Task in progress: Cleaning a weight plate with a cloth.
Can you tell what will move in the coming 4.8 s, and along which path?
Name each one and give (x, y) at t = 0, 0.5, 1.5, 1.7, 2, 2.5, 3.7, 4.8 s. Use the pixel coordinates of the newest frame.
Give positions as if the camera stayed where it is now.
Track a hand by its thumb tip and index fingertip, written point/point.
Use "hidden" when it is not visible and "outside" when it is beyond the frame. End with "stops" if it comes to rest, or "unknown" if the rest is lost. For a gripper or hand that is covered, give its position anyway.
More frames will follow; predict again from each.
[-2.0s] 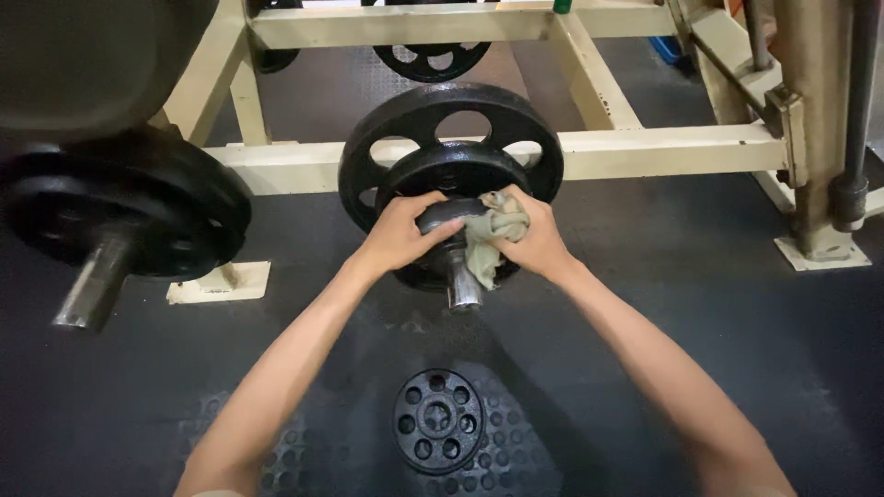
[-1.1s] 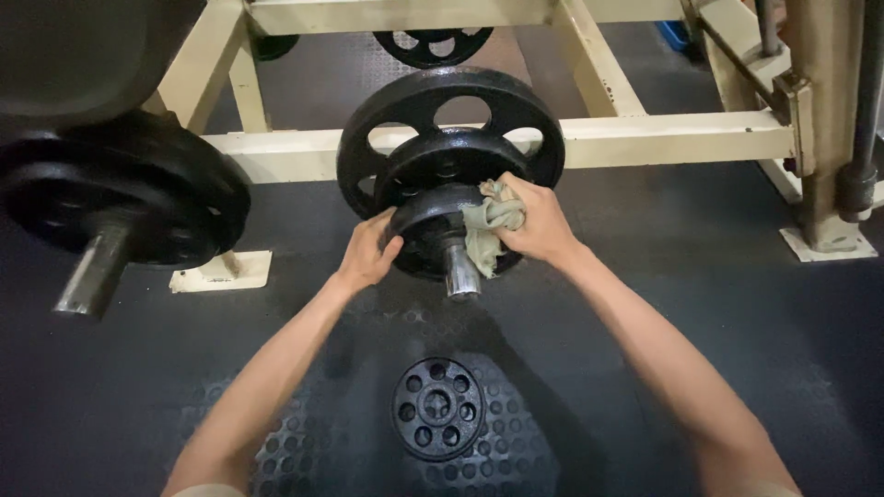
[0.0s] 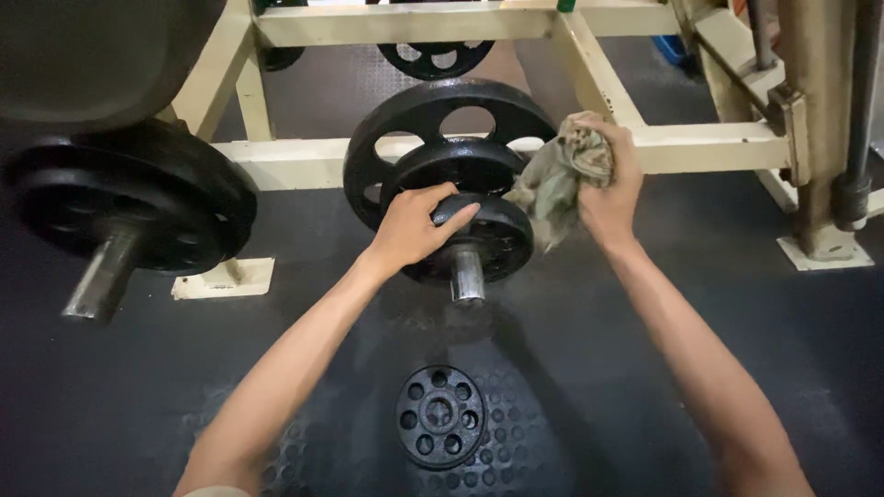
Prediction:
crumpled grey-green cloth: (564, 174) (490, 211) (482, 216) (481, 217) (488, 215) (508, 220) (488, 214) (495, 214)
small black weight plate: (472, 236) (465, 235) (456, 234) (457, 236) (462, 235) (464, 234) (454, 237) (456, 237)
left hand: (478, 208)/(459, 212) (443, 193)/(459, 190) (444, 193)/(452, 195) (446, 199)/(452, 201) (449, 198)/(453, 208) (471, 217)/(449, 210) (408, 222)/(414, 205) (475, 214)/(469, 199)
right hand: (582, 148)/(581, 119) (464, 247)/(456, 173) (473, 238)/(466, 194) (478, 235)/(472, 203) (471, 237)/(478, 201) (485, 223)/(498, 203) (479, 228)/(494, 206) (471, 236)/(487, 207)

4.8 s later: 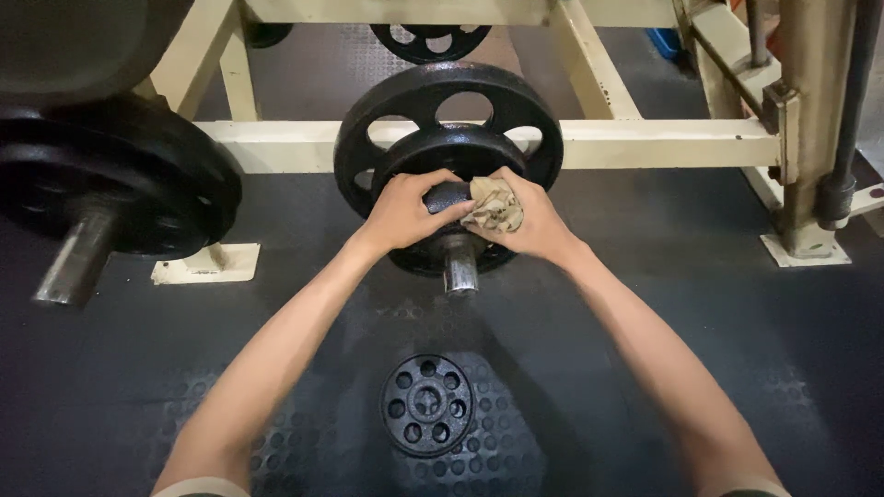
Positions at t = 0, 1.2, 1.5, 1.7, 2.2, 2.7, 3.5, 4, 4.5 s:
left hand: (471, 205)/(465, 189) (458, 213)/(441, 199) (446, 213)/(436, 189) (477, 210)/(471, 177) (451, 480)/outside (427, 478)/outside (491, 185)/(483, 178) (469, 225)/(451, 200) (437, 217)/(427, 210)
right hand: (467, 227)/(484, 198) (477, 224)/(485, 174) (469, 219)/(478, 178) (471, 224)/(481, 191) (474, 224)/(484, 191) (471, 221)/(483, 190) stops

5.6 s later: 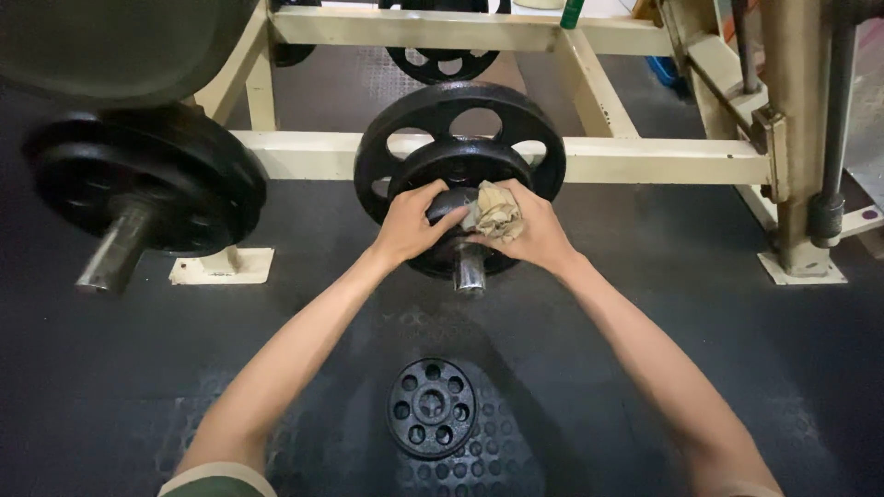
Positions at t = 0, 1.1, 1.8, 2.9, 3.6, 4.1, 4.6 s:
crumpled grey-green cloth: (495, 213) (523, 218) (531, 206) (522, 214) (522, 206) (526, 212) (535, 210)
left hand: (466, 211)/(450, 203) (404, 233)/(401, 215) (476, 214)/(462, 186) (473, 215)/(461, 198) (419, 226)/(418, 208) (465, 214)/(446, 201) (412, 222)/(407, 205)
right hand: (471, 238)/(486, 196) (506, 202)/(505, 191) (503, 214)/(511, 180) (490, 228)/(505, 226) (493, 216)/(513, 224) (496, 220)/(511, 213) (526, 232)/(513, 209)

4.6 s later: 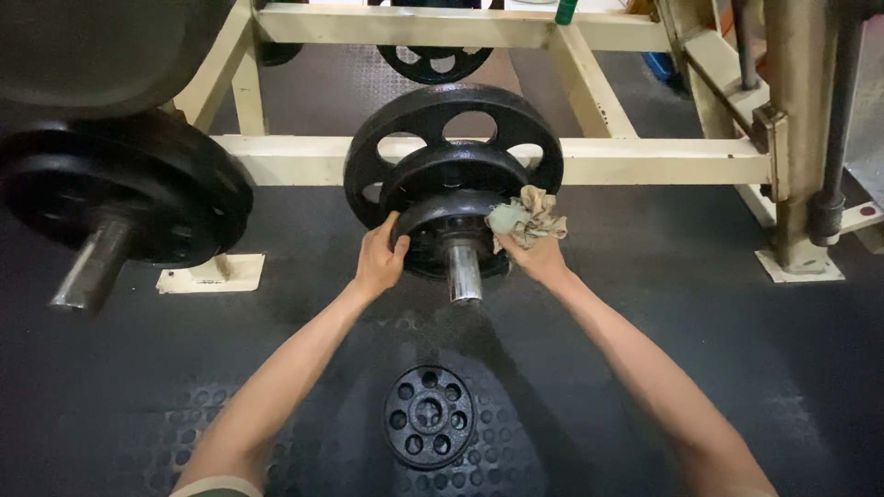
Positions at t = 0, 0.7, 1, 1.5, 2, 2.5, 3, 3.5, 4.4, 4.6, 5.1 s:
crumpled grey-green cloth: (528, 218) (506, 212) (528, 222) (529, 220) (533, 222) (528, 233) (531, 260) (524, 325) (478, 397) (477, 392) (560, 352)
small black weight plate: (456, 235) (457, 234) (466, 231) (463, 233) (464, 228) (461, 231) (456, 270) (459, 339) (428, 395) stops
left hand: (406, 234)/(399, 216) (468, 212)/(459, 190) (464, 214)/(456, 193) (461, 216)/(447, 199) (447, 219)/(435, 200) (442, 221)/(430, 196) (419, 270)/(421, 256) (421, 325)/(423, 299) (409, 355)/(411, 336) (404, 362)/(397, 341) (409, 367)/(391, 360)
right hand: (519, 240)/(506, 217) (469, 229)/(483, 176) (501, 217)/(507, 202) (485, 235)/(508, 199) (502, 224)/(515, 200) (496, 243)/(511, 226) (501, 275)/(511, 263) (498, 339)/(509, 335) (459, 379)/(479, 401) (455, 375)/(479, 393) (552, 333)/(566, 336)

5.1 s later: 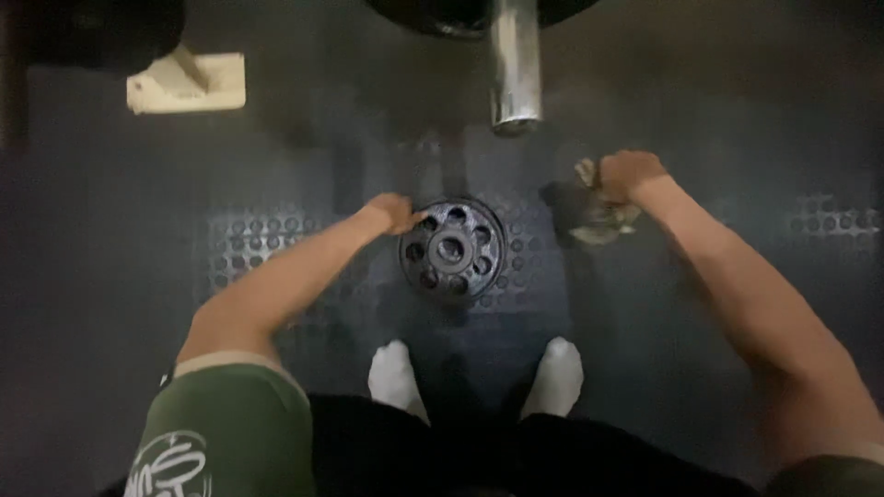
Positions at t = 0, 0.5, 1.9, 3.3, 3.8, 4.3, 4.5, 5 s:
crumpled grey-green cloth: (602, 211) (582, 254) (573, 222) (558, 88) outside (655, 5) (634, 49) (556, 46)
small black weight plate: (450, 250) (437, 240) (459, 239) (448, 268) stops
medium black weight plate: (472, 14) (472, 14) (472, 14) (472, 14) outside (496, 8) (490, 9) (498, 10)
left hand: (426, 220)/(406, 210) (417, 210)/(396, 210) (455, 202)/(434, 195) outside outside outside outside outside
right hand: (598, 188)/(614, 193) (579, 233)/(589, 234) (568, 221)/(567, 202) (569, 57)/(585, 42) outside outside outside (521, 38)/outside

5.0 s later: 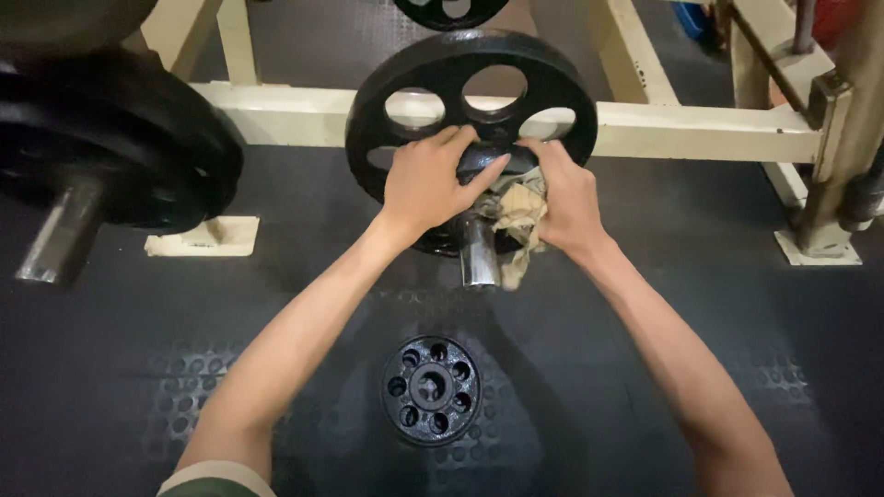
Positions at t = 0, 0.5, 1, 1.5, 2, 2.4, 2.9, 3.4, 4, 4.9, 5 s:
crumpled grey-green cloth: (515, 214) (514, 207) (503, 204) (507, 202) (494, 211) (484, 199) (506, 190) (496, 195) (510, 203) (502, 206) (503, 210)
medium black weight plate: (477, 193) (481, 189) (485, 188) (487, 187) (487, 192) (494, 190) (505, 189) (489, 198) (490, 202) (482, 206) (484, 208)
left hand: (502, 169)/(476, 153) (504, 223)/(504, 138) (473, 177)/(483, 138) (462, 167)/(468, 135) (478, 184)/(481, 147) (474, 213)/(494, 141) (482, 200)/(514, 135) (493, 212)/(492, 150) (494, 212)/(498, 158) (483, 205)/(494, 157) (480, 196)/(494, 158)
right hand: (492, 208)/(517, 144) (539, 197)/(517, 135) (511, 207)/(507, 132) (514, 209)/(528, 133) (487, 194)/(520, 147) (482, 191)/(522, 139) (496, 207)/(528, 137) (513, 206)/(521, 156) (506, 207)/(519, 151) (515, 204)/(517, 156) (502, 211)/(495, 190)

